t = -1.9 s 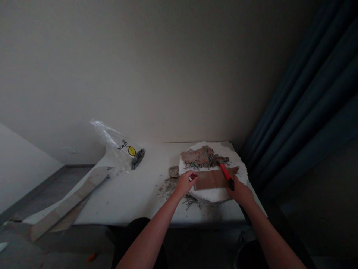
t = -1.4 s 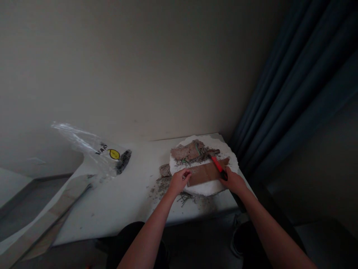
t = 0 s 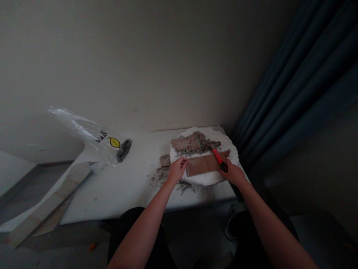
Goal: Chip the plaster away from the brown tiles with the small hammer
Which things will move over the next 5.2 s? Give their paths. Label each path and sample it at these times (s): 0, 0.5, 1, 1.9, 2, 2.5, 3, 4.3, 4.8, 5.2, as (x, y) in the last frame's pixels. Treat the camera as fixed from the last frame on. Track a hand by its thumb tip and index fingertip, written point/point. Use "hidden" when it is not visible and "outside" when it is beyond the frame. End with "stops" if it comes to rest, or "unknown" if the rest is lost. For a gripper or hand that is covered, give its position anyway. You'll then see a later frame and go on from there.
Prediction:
small hammer with red and black handle: (220, 161) (220, 160) (220, 161) (221, 160) (220, 161) (221, 160) (221, 160) (209, 165) (203, 169) (203, 168)
right hand: (220, 171)/(224, 162) (220, 171)/(224, 162) (219, 171)/(224, 162) (220, 171)/(224, 163) (220, 171)/(224, 162) (220, 171)/(224, 162) (220, 171)/(224, 161) (214, 179)/(211, 165) (210, 183)/(205, 168) (210, 183)/(205, 168)

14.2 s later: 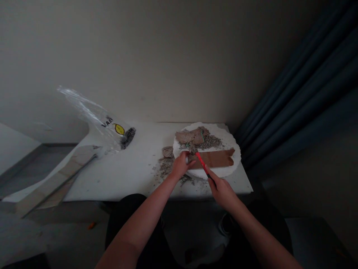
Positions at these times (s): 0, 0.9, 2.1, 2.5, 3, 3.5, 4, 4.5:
small hammer with red and black handle: (204, 165) (204, 165) (215, 163) (215, 162) (204, 164) (203, 167) (205, 165) (213, 163)
left hand: (195, 162)/(189, 154) (195, 161)/(189, 153) (179, 181)/(179, 179) (173, 166)/(171, 165) (178, 156)/(178, 155) (181, 157)/(181, 155) (186, 154)/(188, 153) (192, 155)/(192, 155)
right hand: (209, 180)/(206, 166) (211, 180)/(208, 166) (220, 176)/(217, 163) (220, 176)/(218, 163) (211, 179)/(207, 165) (210, 181)/(206, 167) (212, 180)/(208, 166) (219, 177)/(216, 164)

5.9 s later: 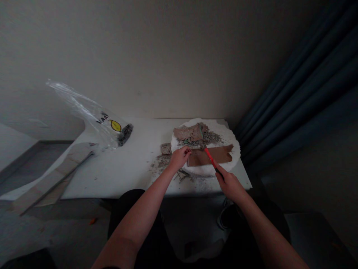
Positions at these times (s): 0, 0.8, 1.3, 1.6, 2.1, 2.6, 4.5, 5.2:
small hammer with red and black handle: (211, 160) (204, 161) (203, 162) (203, 161) (204, 160) (203, 162) (216, 160) (216, 159)
right hand: (217, 174)/(214, 161) (211, 176)/(206, 161) (210, 178)/(206, 163) (210, 178)/(206, 162) (210, 178)/(206, 162) (210, 179)/(206, 164) (221, 172)/(218, 159) (220, 173)/(217, 159)

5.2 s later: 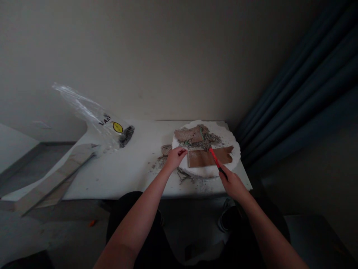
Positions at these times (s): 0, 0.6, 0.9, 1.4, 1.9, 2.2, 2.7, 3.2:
small hammer with red and black handle: (216, 161) (217, 161) (216, 161) (213, 160) (206, 161) stops
left hand: (186, 153)/(186, 154) (192, 154)/(193, 154) (192, 154)/(193, 154) (193, 154)/(194, 154) (193, 155)/(190, 148) stops
right hand: (221, 174)/(218, 161) (221, 174)/(218, 161) (221, 175)/(218, 161) (218, 174)/(216, 160) (213, 177)/(210, 162) stops

